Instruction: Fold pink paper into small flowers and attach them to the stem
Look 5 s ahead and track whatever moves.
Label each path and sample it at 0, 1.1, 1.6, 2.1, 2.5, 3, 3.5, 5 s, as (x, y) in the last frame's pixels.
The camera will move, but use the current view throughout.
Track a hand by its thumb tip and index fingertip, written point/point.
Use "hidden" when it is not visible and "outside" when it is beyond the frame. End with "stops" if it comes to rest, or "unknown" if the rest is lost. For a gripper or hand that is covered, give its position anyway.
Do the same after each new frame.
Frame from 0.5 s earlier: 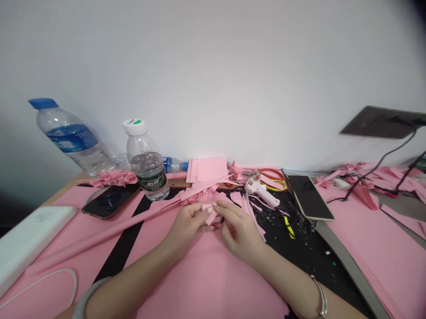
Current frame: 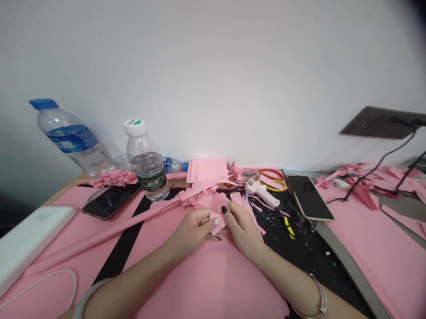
small folded pink paper piece: (218, 223) (220, 219) (220, 215) (217, 213) (217, 212) (216, 212) (215, 212) (215, 215)
left hand: (228, 220)/(225, 226) (226, 216)/(225, 220) (221, 213)/(221, 209) (216, 213)/(219, 206) (213, 216)/(218, 207) (213, 216)/(219, 207) unknown
right hand: (224, 208)/(229, 222) (225, 206)/(232, 221) (226, 206)/(233, 221) (222, 215)/(225, 223) (221, 215)/(224, 225) (220, 217)/(222, 226) (221, 217)/(222, 226) (220, 213)/(222, 223)

